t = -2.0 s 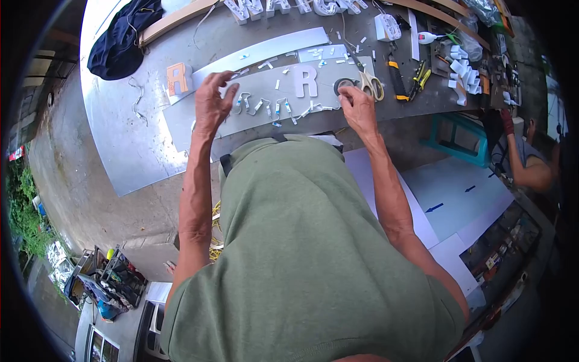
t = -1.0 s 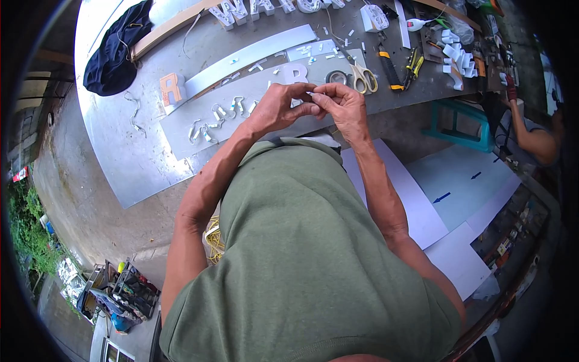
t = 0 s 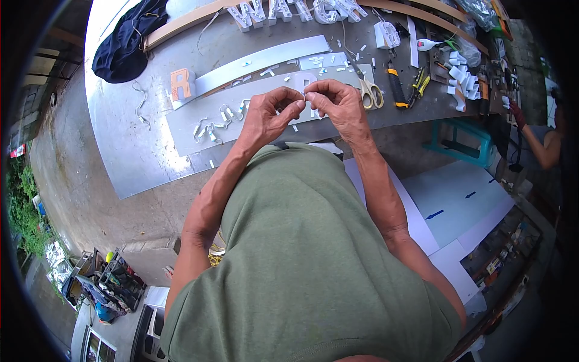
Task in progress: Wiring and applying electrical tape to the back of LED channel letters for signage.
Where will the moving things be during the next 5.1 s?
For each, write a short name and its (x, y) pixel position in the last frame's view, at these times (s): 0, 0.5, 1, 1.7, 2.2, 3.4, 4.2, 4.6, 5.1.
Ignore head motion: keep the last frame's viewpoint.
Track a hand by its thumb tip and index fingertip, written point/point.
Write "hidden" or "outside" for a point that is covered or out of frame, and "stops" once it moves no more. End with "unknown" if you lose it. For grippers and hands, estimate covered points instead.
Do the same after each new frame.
left hand: (303, 103)/(302, 103) (301, 104)/(300, 102) (294, 95)/(294, 93) (296, 102)/(297, 97) (290, 106)/(293, 101) (288, 91)/(285, 91) (271, 80)/(277, 85) (297, 98)/(294, 79) (288, 94)/(287, 92)
right hand: (310, 96)/(306, 91) (305, 98)/(302, 94) (306, 85)/(300, 82) (306, 93)/(303, 93) (301, 98)/(300, 97) (299, 88)/(297, 91) (307, 85)/(301, 87) (304, 83)/(302, 85) (300, 95)/(297, 86)

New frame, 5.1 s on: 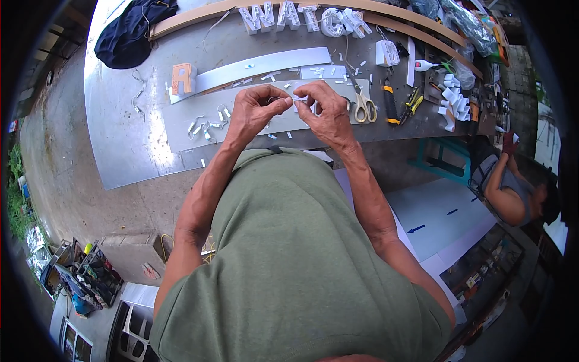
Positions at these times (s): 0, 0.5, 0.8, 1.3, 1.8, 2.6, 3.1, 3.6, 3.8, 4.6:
string of small white LED modules: (224, 115) (225, 115) (224, 114) (222, 114) (218, 118) (220, 117) (221, 118) (222, 116) (222, 116) (252, 114)
left hand: (289, 101)/(288, 99) (290, 105)/(287, 103) (290, 106)/(287, 106) (280, 99)/(279, 100) (281, 108)/(260, 74) (284, 107)/(283, 104) (283, 113)/(282, 113) (282, 118)/(280, 119) (281, 121)/(280, 121) (253, 87)/(253, 86)
right hand: (300, 103)/(299, 94) (300, 104)/(299, 99) (298, 106)/(300, 105) (298, 91)/(301, 92) (300, 86)/(297, 82) (288, 100)/(288, 100) (293, 110)/(288, 103) (294, 117)/(292, 114) (290, 120)/(292, 118) (250, 312)/(209, 294)

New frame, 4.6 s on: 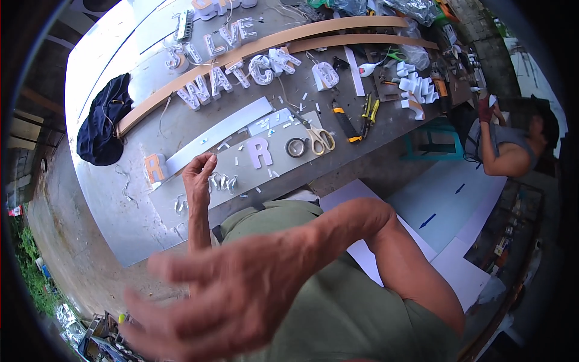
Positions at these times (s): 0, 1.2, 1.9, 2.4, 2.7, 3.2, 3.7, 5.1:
string of small white LED modules: (220, 182) (223, 178) (226, 182) (191, 199) (190, 200) (190, 198) (190, 197) (189, 202)
short thin white wire: hidden (310, 16) (289, 41) (258, 139) (242, 171) (219, 157) (218, 162) (207, 169)
left hand: (213, 158)/(213, 156) (218, 146)/(217, 146) (223, 149)/(218, 145) (231, 147)/(229, 134) (235, 154)/(239, 147) (237, 152)/(237, 153) (240, 156)/(242, 159) (229, 175)/(233, 177)
right hand: (195, 338)/(163, 326) (310, 7)/(309, 7) (305, 21)/(300, 24) (259, 118)/(258, 122) (243, 156)/(243, 159) (244, 150)/(245, 149) (246, 160)/(247, 152) (252, 168)/(253, 159)

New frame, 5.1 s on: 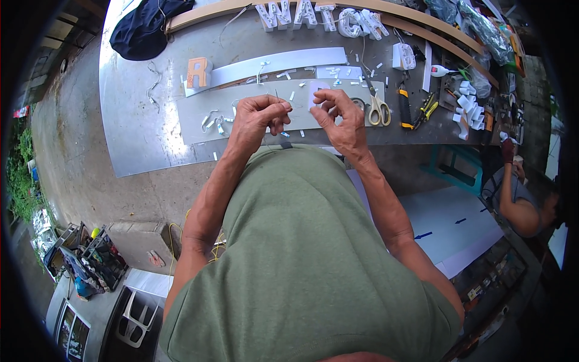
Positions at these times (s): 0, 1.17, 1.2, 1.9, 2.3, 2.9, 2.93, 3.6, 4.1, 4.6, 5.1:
string of small white LED modules: (228, 119) (260, 107) (259, 108) (257, 108) (258, 116) (265, 117) (265, 117) (265, 117) (232, 112) stops
short thin white wire: (262, 91) (257, 80) (257, 79) (265, 84) (280, 107) (283, 107) (284, 107) (281, 109) (286, 114) (293, 115) (297, 116)
left hand: (286, 105)/(288, 110) (257, 96)/(258, 86) (253, 86)/(252, 77) (263, 68)/(266, 71) (274, 90)/(277, 92) (282, 94)/(287, 94) (282, 93)/(287, 94) (285, 96)/(286, 96) (292, 99)/(292, 94) (301, 104)/(296, 76) (306, 109)/(301, 76)
right hand: (315, 106)/(319, 98) (309, 118)/(311, 118) (313, 114)/(315, 113) (323, 108)/(324, 103) (297, 106)/(298, 102) (307, 114)/(304, 108) (307, 116)/(304, 110) (304, 113)/(301, 110) (309, 115)/(307, 109) (314, 110)/(313, 105) (315, 112)/(314, 107)

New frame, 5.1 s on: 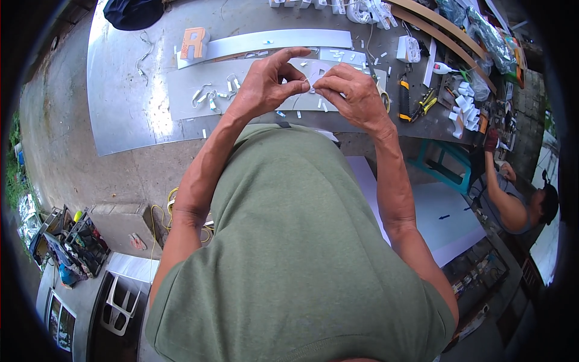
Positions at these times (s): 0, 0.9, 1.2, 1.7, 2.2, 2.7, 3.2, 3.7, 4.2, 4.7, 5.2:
left hand: (311, 88)/(308, 54) (314, 94)/(311, 91) (315, 90)/(312, 89) (311, 93)/(308, 93) (313, 95)/(310, 95) (314, 97)/(309, 96) (314, 100)/(309, 98) (315, 97)/(311, 96) (305, 97)/(303, 96) (309, 96)/(306, 97) (309, 96)/(308, 91)
right hand: (320, 92)/(318, 87) (322, 92)/(321, 87) (324, 90)/(322, 85) (323, 92)/(323, 88) (324, 93)/(325, 92) (325, 98)/(324, 93) (324, 101)/(325, 97) (325, 96)/(325, 96) (321, 95)/(321, 87) (322, 102)/(321, 91) (315, 96)/(314, 103)

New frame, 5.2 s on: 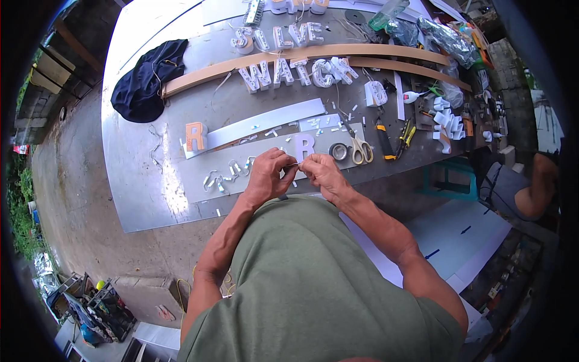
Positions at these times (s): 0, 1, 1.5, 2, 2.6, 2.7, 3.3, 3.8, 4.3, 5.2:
string of small white LED modules: (235, 169) (234, 168) (234, 167) (234, 165) (235, 164) (235, 164) (235, 165) (236, 163) (236, 155) (228, 151)
short thin white wire: (292, 169) (291, 166) (288, 162) (288, 169) (285, 166) (287, 166) (287, 167) (285, 165) (282, 157) (277, 147)
left hand: (296, 166)/(293, 161) (297, 170)/(293, 170) (292, 164)/(292, 165) (291, 171)/(288, 172) (291, 169)/(288, 169) (291, 169)/(289, 170) (293, 170)/(290, 172) (289, 166)/(288, 168) (286, 159)/(284, 160) (281, 149)/(279, 150)
right hand: (301, 163)/(302, 169) (303, 168)/(305, 165) (305, 169)/(301, 160) (305, 175)/(302, 165) (301, 171)/(298, 156) (304, 174)/(298, 163) (300, 172)/(304, 171) (296, 170)/(297, 161) (300, 163)/(297, 152) (333, 70)/(333, 64)

